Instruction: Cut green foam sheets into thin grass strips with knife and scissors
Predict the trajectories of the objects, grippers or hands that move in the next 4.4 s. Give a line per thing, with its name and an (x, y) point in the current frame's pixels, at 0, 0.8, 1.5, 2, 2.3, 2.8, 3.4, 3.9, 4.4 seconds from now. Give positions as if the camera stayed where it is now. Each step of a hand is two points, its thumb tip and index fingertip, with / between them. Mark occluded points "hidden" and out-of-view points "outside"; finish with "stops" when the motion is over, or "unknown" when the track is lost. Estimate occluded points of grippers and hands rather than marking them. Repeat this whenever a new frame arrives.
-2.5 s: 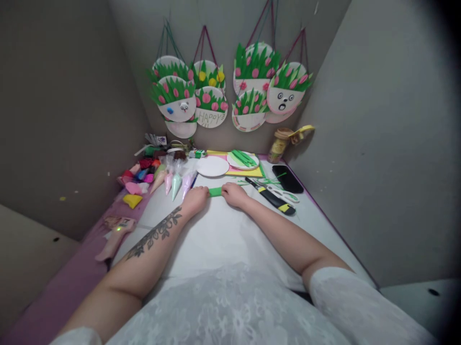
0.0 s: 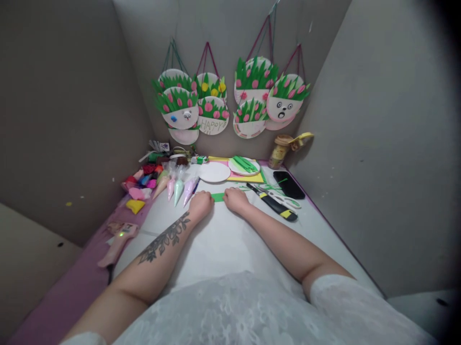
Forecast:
left hand: (210, 198)/(208, 200) (215, 204)/(218, 203) (203, 204)/(201, 207) (192, 203)/(198, 202) (207, 202)/(212, 202) (216, 200)/(216, 202) (208, 199)/(209, 202) (210, 198)/(209, 201) (203, 198)/(202, 201)
right hand: (225, 196)/(225, 196) (236, 196)/(231, 195) (238, 204)/(230, 201) (242, 197)/(237, 196) (227, 202)/(226, 203) (223, 200)/(223, 201) (229, 198)/(229, 200) (226, 197)/(227, 199) (230, 195)/(232, 195)

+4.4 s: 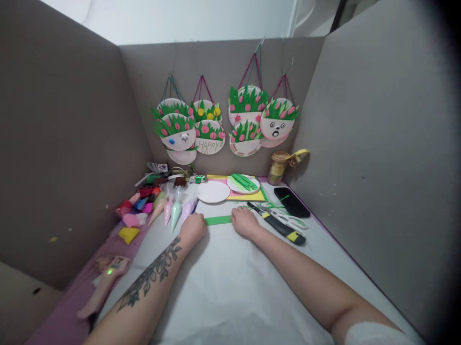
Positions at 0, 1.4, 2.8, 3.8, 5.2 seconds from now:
black and yellow utility knife: (279, 225) (279, 225) (279, 225) (279, 225) (260, 224)
left hand: (203, 221)/(202, 225) (199, 228)/(197, 234) (200, 227)/(200, 231) (197, 228)/(197, 231) (213, 224)/(221, 224)
right hand: (232, 217)/(233, 217) (236, 226)/(231, 225) (243, 228)/(235, 224) (245, 226)/(242, 218) (257, 229)/(253, 215)

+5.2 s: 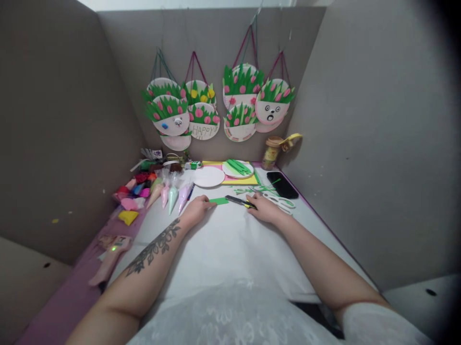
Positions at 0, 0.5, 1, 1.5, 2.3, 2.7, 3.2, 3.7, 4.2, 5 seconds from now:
right hand: (249, 210)/(246, 198) (251, 207)/(245, 202) (251, 206)/(245, 203) (247, 208)/(242, 205) (248, 203)/(241, 199) (248, 204)/(241, 201) (246, 206)/(239, 204) (246, 204)/(239, 200) (248, 200)/(240, 195) (243, 203)/(237, 202)

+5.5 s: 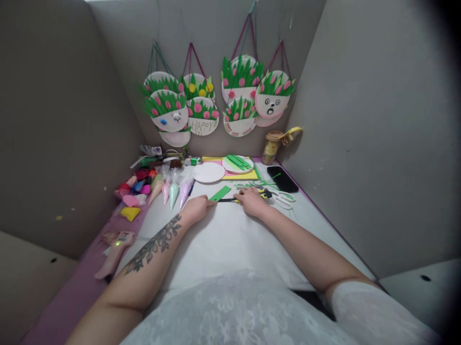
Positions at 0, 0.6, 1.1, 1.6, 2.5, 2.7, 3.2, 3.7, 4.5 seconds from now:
black and yellow utility knife: (243, 197) (244, 198) (240, 202) (236, 204) (260, 195) (261, 196) (274, 200) stops
left hand: (211, 205)/(215, 204) (209, 207)/(213, 208) (207, 207)/(212, 206) (206, 206)/(215, 205) (208, 200)/(212, 197) (212, 204)/(213, 202) (221, 201)/(223, 204) (226, 204)/(224, 203) (213, 196)/(213, 200)
right hand: (240, 200)/(235, 200) (241, 200)/(235, 199) (238, 204)/(232, 203) (234, 207)/(228, 205) (259, 196)/(254, 191) (253, 199)/(249, 190) (229, 203)/(231, 205) (236, 195)/(238, 201) (250, 186)/(253, 189)

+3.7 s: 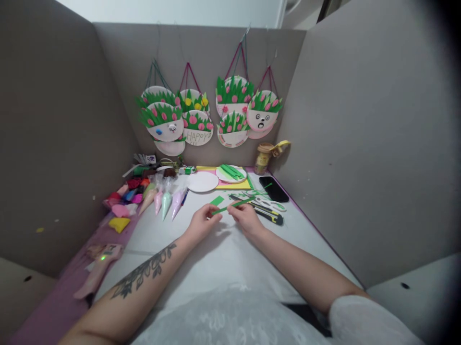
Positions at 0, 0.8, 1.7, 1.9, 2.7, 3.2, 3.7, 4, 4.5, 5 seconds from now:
white-handled scissors: (270, 204) (270, 204) (270, 204) (270, 204) (267, 203) (269, 195) (228, 204) (220, 212) stops
thin green foam strip: (233, 205) (224, 202) (209, 196) (206, 202) (205, 207) (190, 195) (189, 184) (185, 187) stops
left hand: (219, 214)/(218, 213) (206, 206)/(206, 210) (220, 213)/(218, 218) (219, 213)/(216, 220) (216, 215)/(215, 219) (205, 199)/(202, 208) (205, 187)/(202, 189) (202, 188)/(199, 192) stops
right hand: (229, 205)/(232, 210) (242, 196)/(246, 199) (222, 215)/(225, 218) (222, 218)/(224, 222) (278, 213)/(275, 208) (263, 199)/(266, 201) (232, 223)/(230, 221) (228, 235)/(225, 228) (229, 234)/(225, 228) (231, 233)/(224, 228)

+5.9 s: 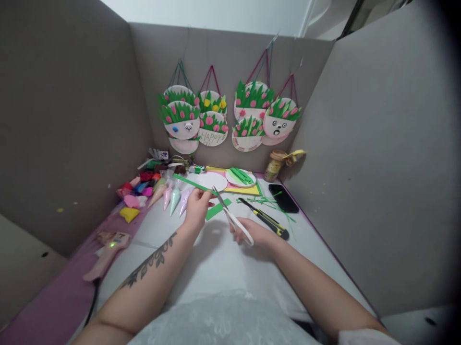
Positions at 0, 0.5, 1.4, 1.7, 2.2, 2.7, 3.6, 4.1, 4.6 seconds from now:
thin green foam strip: (195, 184) (196, 183) (200, 181) (201, 180) (203, 182) (206, 184) (209, 186) (212, 187) (213, 187)
left hand: (212, 191)/(209, 193) (212, 191)/(209, 193) (212, 189)/(208, 195) (212, 189)/(208, 194) (213, 189)/(209, 195) (214, 192)/(211, 197) (215, 194)/(212, 198) (219, 197)/(215, 201) (219, 198)/(215, 202)
right hand: (239, 238)/(232, 232) (240, 238)/(234, 233) (241, 238)/(238, 234) (243, 238)/(238, 233) stops

